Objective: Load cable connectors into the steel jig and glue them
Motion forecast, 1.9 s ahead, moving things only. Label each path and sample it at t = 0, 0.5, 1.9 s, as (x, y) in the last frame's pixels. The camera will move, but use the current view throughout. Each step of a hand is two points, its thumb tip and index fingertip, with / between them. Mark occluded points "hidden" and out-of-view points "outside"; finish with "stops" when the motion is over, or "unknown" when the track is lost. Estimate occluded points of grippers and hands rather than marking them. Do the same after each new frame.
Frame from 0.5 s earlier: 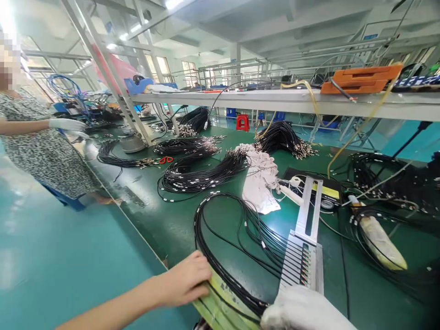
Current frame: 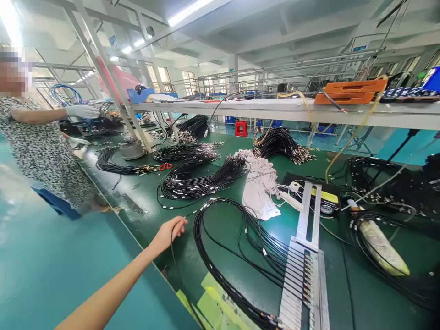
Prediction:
black cable with metal connectors: (172, 240) (175, 185) (286, 188)
left hand: (186, 219)/(186, 223) (186, 170)/(192, 170) (258, 198)/(255, 202)

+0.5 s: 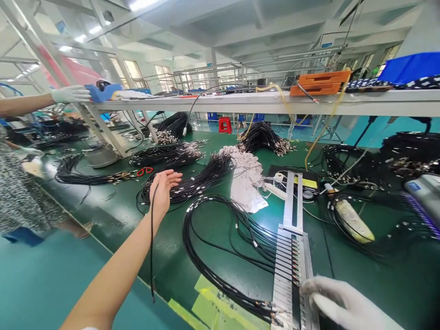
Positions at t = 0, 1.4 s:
black cable with metal connectors: (155, 191) (271, 180)
left hand: (166, 172)/(173, 172) (245, 193)/(242, 198)

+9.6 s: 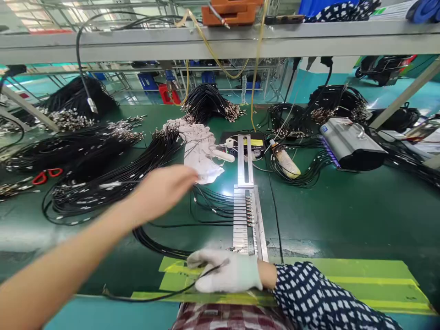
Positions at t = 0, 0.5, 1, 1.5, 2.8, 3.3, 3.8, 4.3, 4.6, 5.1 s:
black cable with metal connectors: (131, 299) (135, 219) (137, 207) (140, 206) (133, 214) (124, 236) (119, 239) (113, 228) (138, 211) (149, 204)
right hand: (202, 296)/(190, 263) (274, 190)/(270, 191) (270, 184)/(267, 186) (269, 185)/(267, 187) (271, 183)/(268, 185) (269, 184)/(268, 185) (269, 186)/(266, 186) (268, 185)/(266, 186) (273, 199)/(270, 200) (272, 201)/(269, 202)

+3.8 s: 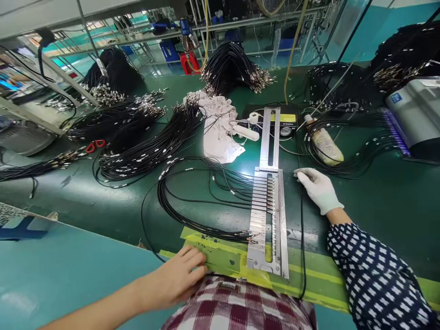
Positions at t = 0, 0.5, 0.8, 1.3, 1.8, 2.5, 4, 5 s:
black cable with metal connectors: (142, 211) (134, 201) (158, 187) (166, 182) (172, 181) (176, 178) hidden hidden
left hand: (199, 273)/(204, 274) (188, 226)/(197, 222) (234, 218)/(232, 213) (242, 212)/(253, 211) (240, 213)/(251, 214) (241, 214)/(255, 214) (220, 233)/(225, 232) (199, 226)/(203, 228)
right hand: (298, 173)/(294, 173) (297, 172)/(294, 172) (302, 189)/(297, 189) (301, 191)/(296, 191) (300, 191)/(296, 191) (300, 191)/(296, 192) (300, 196)/(296, 196) (298, 195)/(294, 195)

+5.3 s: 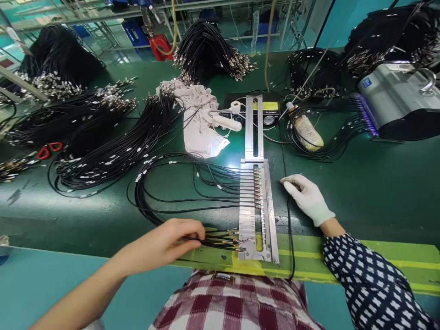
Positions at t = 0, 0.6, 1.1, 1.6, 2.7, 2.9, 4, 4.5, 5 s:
black cable with metal connectors: (133, 191) (141, 184) (147, 183) (150, 182) (154, 179) (155, 179) hidden hidden hidden
left hand: (201, 240)/(203, 242) (230, 215)/(237, 213) (236, 211)/(245, 206) (234, 213)/(245, 208) (235, 213)/(244, 211) (230, 215)/(242, 210) (219, 234)/(220, 234) (214, 232)/(212, 236) (240, 217)/(248, 216)
right hand: (285, 182)/(281, 183) (288, 189)/(284, 190) (288, 188)/(283, 190) (288, 188)/(283, 190) (288, 188)/(283, 190) (288, 187)/(283, 190) (287, 189)/(283, 190) (279, 209)/(274, 210) (277, 207)/(272, 209)

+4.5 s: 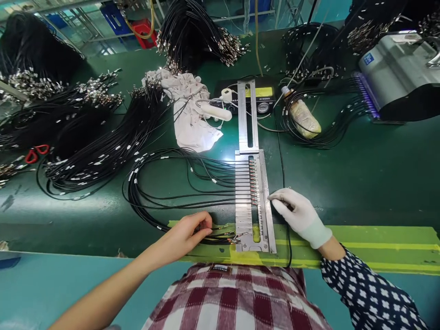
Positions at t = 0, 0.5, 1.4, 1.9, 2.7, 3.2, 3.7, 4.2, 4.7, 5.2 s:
black cable with metal connectors: hidden hidden hidden (132, 192) (129, 189) (119, 188) (119, 188) (120, 191) hidden hidden
left hand: (209, 227)/(208, 231) (236, 211)/(243, 209) (234, 215)/(246, 208) (218, 238)/(219, 240) (212, 216)/(216, 215) (223, 215)/(240, 213) (228, 214)/(242, 214) (236, 216)/(252, 213) (219, 236)/(223, 234) (226, 222)/(229, 224)

